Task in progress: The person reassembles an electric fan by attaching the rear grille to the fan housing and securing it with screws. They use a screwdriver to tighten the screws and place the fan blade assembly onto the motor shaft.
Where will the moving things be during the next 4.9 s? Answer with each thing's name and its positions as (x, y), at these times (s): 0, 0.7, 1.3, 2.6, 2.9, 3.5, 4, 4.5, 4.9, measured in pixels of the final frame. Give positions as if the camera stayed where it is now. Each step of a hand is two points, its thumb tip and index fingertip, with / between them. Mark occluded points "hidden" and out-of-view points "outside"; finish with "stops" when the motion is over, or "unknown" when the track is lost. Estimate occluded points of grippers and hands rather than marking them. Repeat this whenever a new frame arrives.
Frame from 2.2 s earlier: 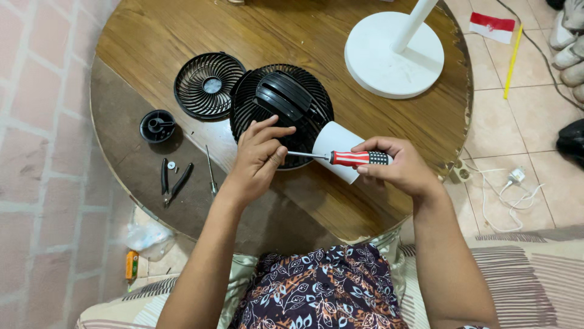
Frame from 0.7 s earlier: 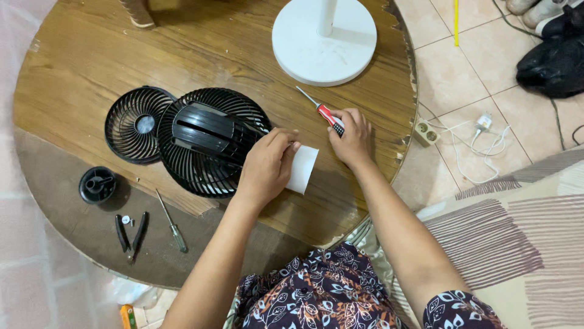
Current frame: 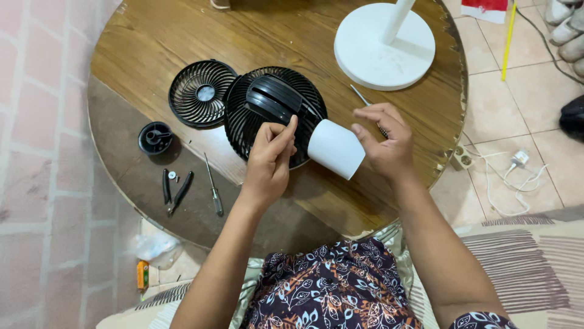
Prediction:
small screw: hidden (226, 173) hidden hidden (184, 137) (178, 145) stops
left hand: (292, 145)/(299, 118) (227, 177)/(219, 159) (163, 184)/(157, 181) (186, 154)/(184, 152) (188, 139)/(187, 141) (193, 156)/(189, 153) (242, 154)/(211, 131) (266, 163)/(218, 128) (270, 170)/(227, 142)
right hand: (354, 127)/(357, 115) (247, 170)/(246, 170) (200, 179)/(204, 177) (212, 179)/(216, 178) (216, 179)/(220, 178) (231, 188)/(231, 181) (293, 150)/(294, 135) (307, 168)/(318, 114) (320, 161)/(327, 108)

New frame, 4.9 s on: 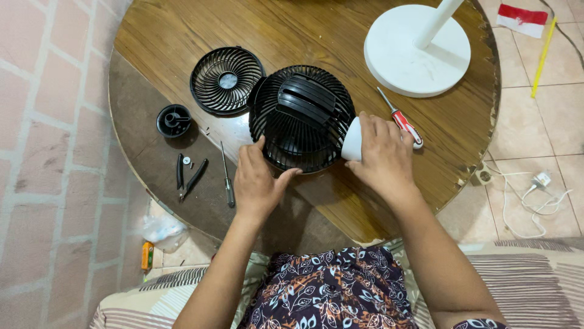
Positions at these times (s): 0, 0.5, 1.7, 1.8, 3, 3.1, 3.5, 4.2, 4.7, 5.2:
flag-patterned screwdriver: (401, 120) (401, 120) (401, 120) (401, 120) (401, 120) (401, 120) (403, 128) (415, 127) (389, 145) (327, 159)
left hand: (298, 170)/(260, 138) (280, 151)/(264, 146) (299, 149)/(273, 116) (299, 150)/(273, 117) (312, 141)/(294, 108) (330, 139)/(319, 106) (351, 145)/(349, 121) (352, 143)/(352, 119) (304, 155)/(289, 121) (296, 159)/(285, 124)
right hand: (349, 166)/(364, 113) (368, 147)/(366, 99) (331, 174)/(351, 107) (332, 173)/(350, 106) (338, 172)/(344, 129) (346, 173)/(348, 141) (399, 146)/(409, 134) (412, 138)/(423, 132) (384, 135)/(400, 132) (320, 156)/(332, 141)

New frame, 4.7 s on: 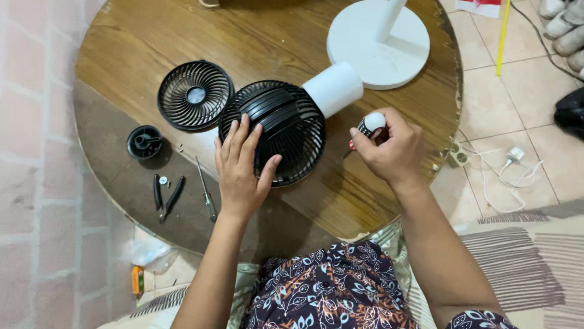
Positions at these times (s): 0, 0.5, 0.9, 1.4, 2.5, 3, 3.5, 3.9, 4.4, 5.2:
flag-patterned screwdriver: (360, 137) (275, 170) (257, 170) (242, 176) (245, 180) (240, 183) (239, 183) (242, 182) (240, 186) (237, 188)
left hand: (278, 157)/(258, 125) (271, 162)/(255, 129) (270, 163)/(254, 130) (270, 164)/(253, 129) (277, 168)/(271, 131) stops
right hand: (354, 128)/(369, 123) (291, 157)/(301, 141) (276, 161)/(285, 143) (268, 177)/(281, 148) (287, 168)/(269, 141) (287, 168)/(269, 149) (282, 170)/(268, 148) (280, 174)/(273, 153) stops

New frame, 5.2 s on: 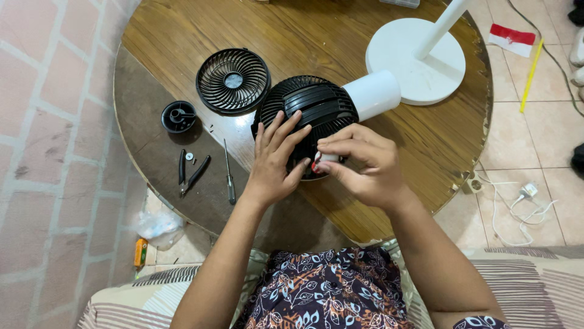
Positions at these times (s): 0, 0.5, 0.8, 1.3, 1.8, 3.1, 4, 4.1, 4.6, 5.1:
left hand: (308, 162)/(309, 127) (305, 164)/(307, 158) (304, 165)/(304, 165) (306, 166)/(313, 161) (316, 179)/(316, 165) (321, 173)/(320, 156) (323, 173)/(314, 162) (320, 175)/(312, 163) (320, 171)/(315, 160) (321, 173)/(317, 160)
right hand: (323, 165)/(323, 148) (317, 168)/(316, 153) (314, 169)/(313, 149) (323, 160)/(313, 145) (326, 163)/(318, 146) (327, 157)/(317, 140) (318, 166)/(321, 135) (318, 165)/(323, 139) (318, 174)/(321, 129) (324, 166)/(317, 135)

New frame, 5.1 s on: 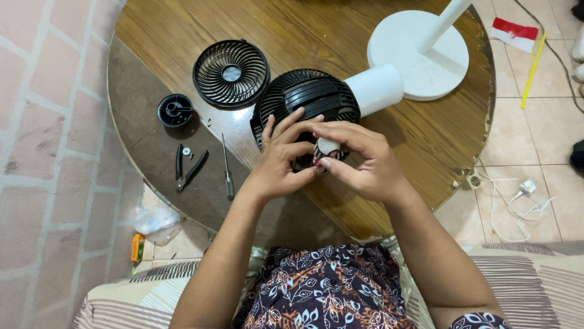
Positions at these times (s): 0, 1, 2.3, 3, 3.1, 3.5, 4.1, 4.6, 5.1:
right hand: (324, 164)/(317, 132) (322, 162)/(319, 131) (328, 162)/(322, 127) (322, 166)/(320, 122) (318, 166)/(322, 123) (327, 164)/(322, 122) (322, 169)/(322, 119) (322, 166)/(320, 121) (325, 160)/(326, 127)

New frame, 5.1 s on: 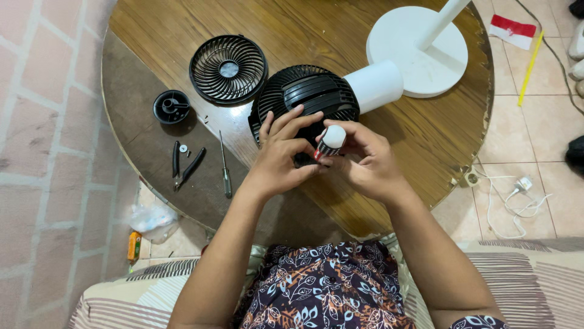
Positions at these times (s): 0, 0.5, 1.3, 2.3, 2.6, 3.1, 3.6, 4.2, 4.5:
flag-patterned screwdriver: (326, 147) (362, 130) (366, 142) (406, 150) (409, 144) (405, 137) (406, 131) stops
black fan head with white neck: (313, 113) (313, 113) (313, 114) (320, 125) stops
small screw: hidden (305, 168) hidden hidden hidden hidden hidden (295, 165) (260, 170)
left hand: (321, 172)/(312, 161) (306, 148)/(310, 160) (309, 147)/(300, 165) (372, 158)/(358, 160) (384, 159)/(370, 160) (385, 162)/(370, 159) (360, 174)/(357, 166) (295, 173)/(300, 149) (259, 176)/(257, 156)
right hand: (327, 158)/(328, 125) (372, 129)/(381, 104) (388, 137)/(386, 127) (407, 163)/(422, 161) (407, 159)/(422, 156) (404, 154)/(418, 148) (405, 155)/(423, 145) (305, 173)/(303, 163) (268, 179)/(265, 174)

